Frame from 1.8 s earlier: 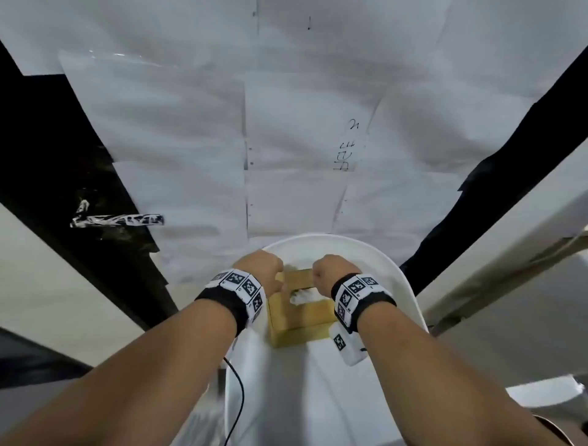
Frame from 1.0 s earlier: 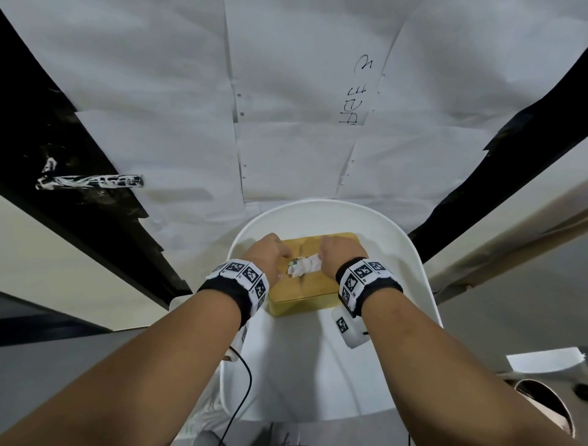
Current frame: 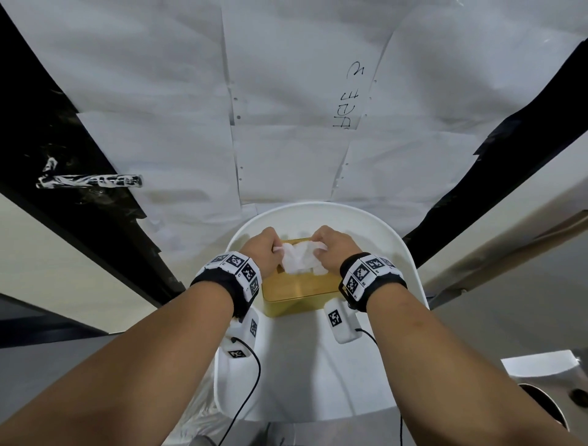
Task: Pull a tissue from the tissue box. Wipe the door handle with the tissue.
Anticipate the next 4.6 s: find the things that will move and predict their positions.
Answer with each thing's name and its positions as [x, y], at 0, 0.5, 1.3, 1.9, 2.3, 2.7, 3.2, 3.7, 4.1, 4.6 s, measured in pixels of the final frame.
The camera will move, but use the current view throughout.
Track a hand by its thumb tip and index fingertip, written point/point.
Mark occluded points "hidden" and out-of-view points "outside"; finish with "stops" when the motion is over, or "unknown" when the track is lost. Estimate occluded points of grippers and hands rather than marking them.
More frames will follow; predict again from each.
white tissue: [301, 257] [301, 248] [241, 218] [147, 197] [104, 189] [104, 197] [92, 189] [109, 186] [106, 188] [111, 185]
left hand: [278, 247]/[277, 247] [288, 246]/[279, 250] [221, 218]/[224, 219] [133, 186]/[130, 201] [77, 170]/[81, 174] [48, 157]/[47, 154] [15, 142]/[18, 149] outside outside outside
right hand: [316, 247]/[314, 241] [306, 213]/[312, 229] [259, 191]/[265, 207] [171, 182]/[182, 191] [142, 168]/[145, 172] [130, 157]/[130, 167] [112, 144]/[118, 167] [118, 180]/[131, 174] [121, 181]/[133, 177] [137, 180]/[140, 185]

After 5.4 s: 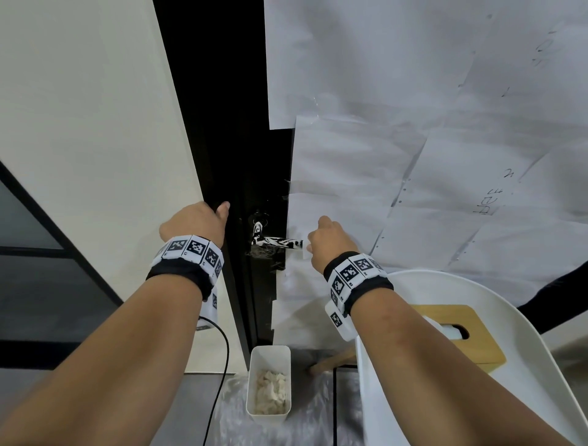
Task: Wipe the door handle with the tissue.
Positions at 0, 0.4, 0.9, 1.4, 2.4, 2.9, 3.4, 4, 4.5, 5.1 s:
left hand: [225, 201]/[208, 232] [226, 200]/[204, 225] [224, 186]/[203, 165] [216, 182]/[193, 151] [218, 183]/[185, 138] stops
right hand: [320, 246]/[318, 251] [322, 243]/[320, 249] [319, 245]/[315, 248] [318, 246]/[318, 248] [314, 245]/[314, 252] [315, 242]/[310, 242] [323, 249]/[324, 251] [308, 241]/[306, 249] [322, 250]/[313, 252] [315, 251]/[305, 252]

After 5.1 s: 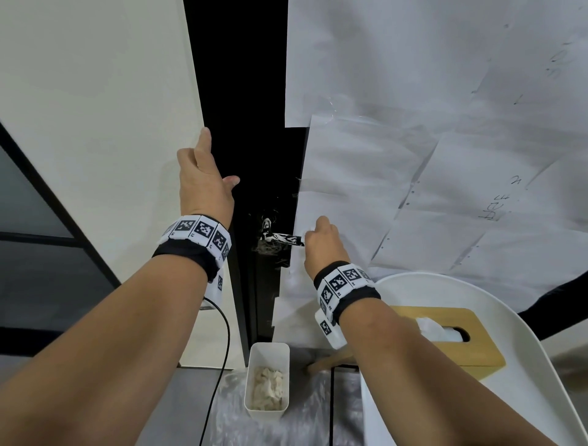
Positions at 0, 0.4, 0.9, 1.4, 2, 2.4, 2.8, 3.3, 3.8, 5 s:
white tissue: [304, 241] [310, 230] [290, 234] [302, 237] [294, 233] [313, 235] [312, 239] [326, 241] [324, 243] [312, 249]
left hand: [230, 177]/[199, 131] [229, 178]/[199, 132] [229, 178]/[199, 131] [229, 180]/[200, 132] [229, 179]/[199, 133] [229, 179]/[200, 133] [228, 179]/[200, 132] [228, 180]/[200, 133] [228, 180]/[200, 133] [236, 196]/[208, 167]
right hand: [323, 249]/[312, 249] [317, 229]/[313, 238] [300, 232]/[293, 232] [316, 245]/[305, 235] [306, 241]/[293, 229] [320, 225]/[309, 227] [326, 238]/[315, 231] [340, 236]/[333, 232] [335, 241]/[335, 239] [326, 252]/[321, 249]

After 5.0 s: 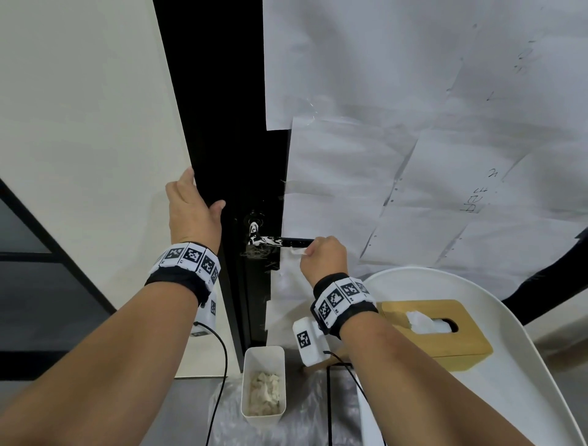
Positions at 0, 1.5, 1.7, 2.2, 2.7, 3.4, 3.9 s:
white tissue: [300, 251] [261, 231] [255, 228] [258, 227] [257, 221] [263, 228] [265, 229]
left hand: [221, 201]/[191, 173] [227, 223]/[224, 206] [236, 224]/[233, 211] [229, 220]/[231, 218] [233, 218]/[237, 218] [232, 227]/[256, 220] [248, 223]/[259, 205]
right hand: [315, 253]/[309, 250] [276, 221]/[275, 222] [268, 218]/[267, 219] [278, 216]/[270, 214] [280, 211]/[271, 207] [293, 214]/[277, 210] [287, 215]/[280, 216]

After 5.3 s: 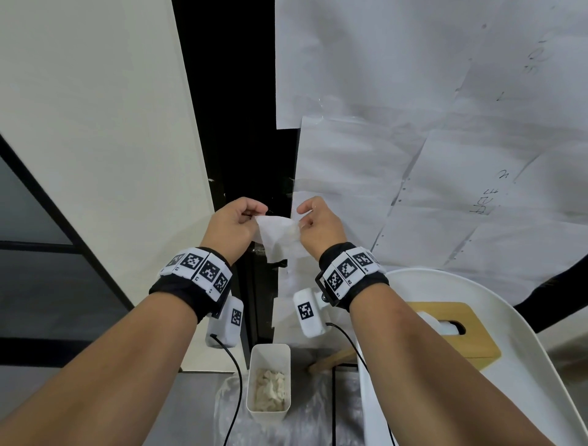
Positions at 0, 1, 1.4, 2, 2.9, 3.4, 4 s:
white tissue: [277, 236] [282, 249] [288, 241] [291, 240] [275, 240] [265, 236] [275, 249]
left hand: [254, 221]/[267, 210] [270, 239]/[275, 236] [285, 240]/[286, 230] [278, 246]/[280, 245] [270, 237]/[273, 233] [266, 233]/[259, 228] [269, 242]/[273, 242]
right hand: [308, 222]/[298, 211] [318, 241]/[309, 237] stops

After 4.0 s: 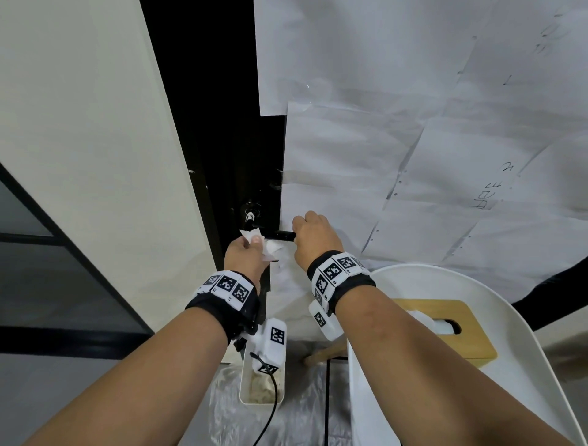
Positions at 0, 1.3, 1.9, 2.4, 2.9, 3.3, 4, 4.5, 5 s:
white tissue: [263, 245] [258, 227] [254, 213] [255, 214] [253, 208] [244, 203] [263, 229] [259, 221] [254, 215]
left hand: [256, 237]/[261, 237] [249, 225]/[245, 220] [259, 215]/[247, 214] [251, 208]/[245, 216] [249, 207]/[249, 211] [239, 200]/[242, 196] [246, 215]/[248, 225] [251, 213]/[245, 229] [245, 204]/[245, 229]

